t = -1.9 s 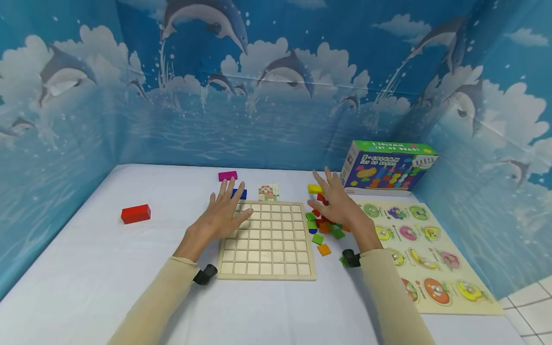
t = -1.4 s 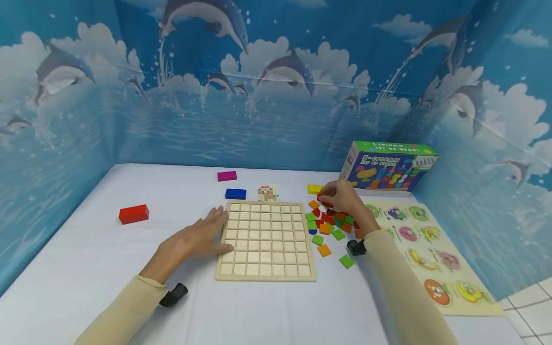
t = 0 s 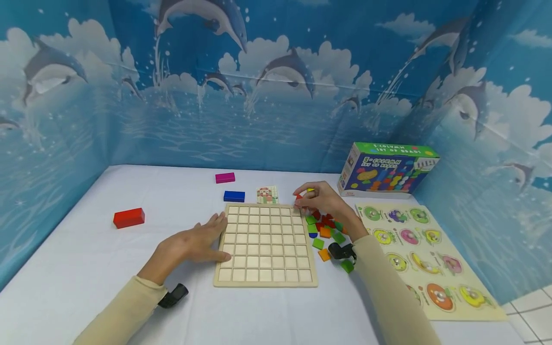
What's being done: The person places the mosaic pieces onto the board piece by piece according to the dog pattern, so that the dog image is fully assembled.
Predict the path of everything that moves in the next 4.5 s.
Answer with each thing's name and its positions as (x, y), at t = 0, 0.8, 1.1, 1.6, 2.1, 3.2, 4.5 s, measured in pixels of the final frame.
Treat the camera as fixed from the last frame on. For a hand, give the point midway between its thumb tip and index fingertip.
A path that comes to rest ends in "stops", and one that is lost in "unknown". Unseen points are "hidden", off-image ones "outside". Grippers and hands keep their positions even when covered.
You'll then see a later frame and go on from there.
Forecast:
red quarter-circle tile: (298, 196) (259, 205) (254, 204) (244, 207) stops
right hand: (305, 198) (267, 205) (265, 207) (251, 206) (252, 208) (296, 200) (321, 208)

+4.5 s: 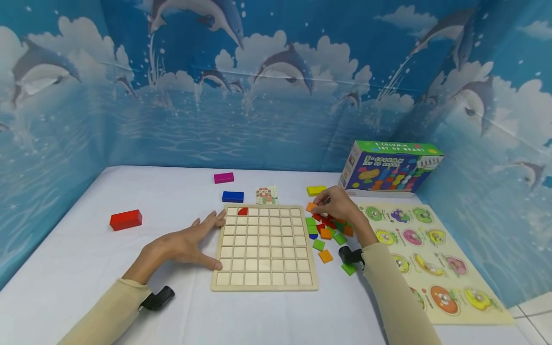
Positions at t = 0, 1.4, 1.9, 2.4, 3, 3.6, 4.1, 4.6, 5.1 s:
orange square tile: (311, 207) (253, 210) stops
red quarter-circle tile: (326, 209) (326, 209) (326, 209) (326, 209) (326, 209) (324, 209) (326, 208) (319, 202) (297, 205)
right hand: (321, 208) (265, 206) (265, 209) (284, 208) (331, 205) (334, 208) (334, 210) (326, 205) (307, 210)

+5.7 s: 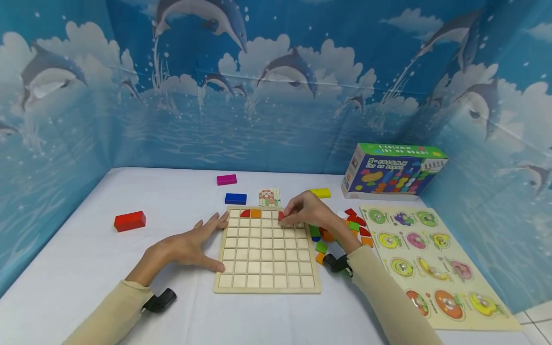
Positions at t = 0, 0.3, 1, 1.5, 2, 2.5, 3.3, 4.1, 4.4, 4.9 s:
red quarter-circle tile: (281, 216) (270, 215) (265, 214) stops
red quarter-circle tile: (317, 217) (317, 217) (317, 217) (317, 217) (317, 217) (317, 217) (315, 212) (297, 215) (275, 217) (240, 218)
right hand: (292, 220) (282, 215) (278, 217) (276, 212) (309, 200) (324, 212) (323, 211) (307, 214) (287, 216) (251, 216)

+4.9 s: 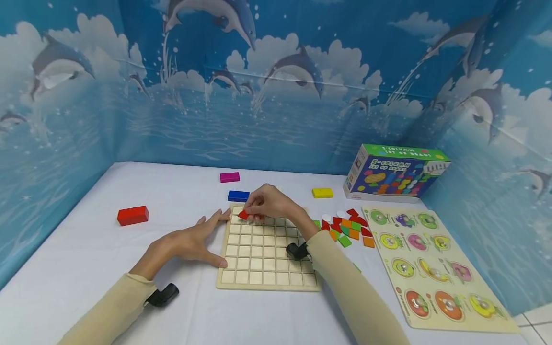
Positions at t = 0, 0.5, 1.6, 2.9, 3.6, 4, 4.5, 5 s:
white round eye tile: (327, 218) (327, 218) (327, 218) (327, 218) (327, 218) (321, 216) (300, 217) (262, 219)
right hand: (254, 213) (246, 215) (269, 207) (336, 218) (334, 220) (327, 220) (308, 215) (268, 218)

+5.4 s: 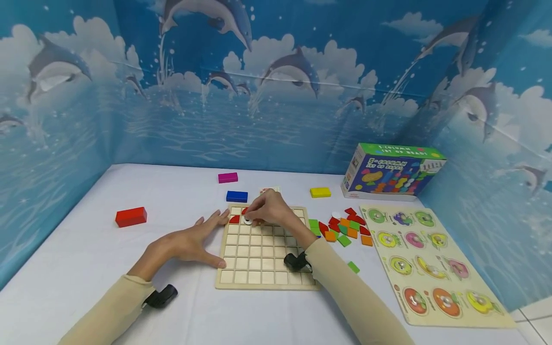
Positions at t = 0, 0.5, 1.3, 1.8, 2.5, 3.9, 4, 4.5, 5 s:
red triangle tile: (323, 226) (323, 226) (323, 226) (323, 226) (323, 226) (292, 216) (283, 216) (260, 219) (256, 220)
right hand: (254, 216) (256, 218) (253, 217) (309, 211) (338, 218) (301, 216) (293, 215) (267, 215) (263, 219)

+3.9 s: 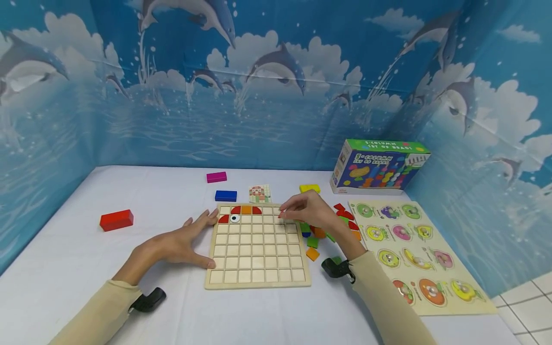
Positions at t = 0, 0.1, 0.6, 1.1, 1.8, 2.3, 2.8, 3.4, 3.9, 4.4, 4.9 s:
red triangle tile: (281, 214) (272, 214) (249, 217) stops
white round eye tile: (325, 211) (325, 211) (325, 211) (325, 211) (325, 211) (325, 211) (325, 211) (325, 211) (325, 211) (326, 209) (311, 205)
right hand: (290, 213) (282, 213) (256, 214) (253, 218) (253, 219) (253, 219) (255, 217) (322, 203) (333, 210) (333, 211) (320, 206)

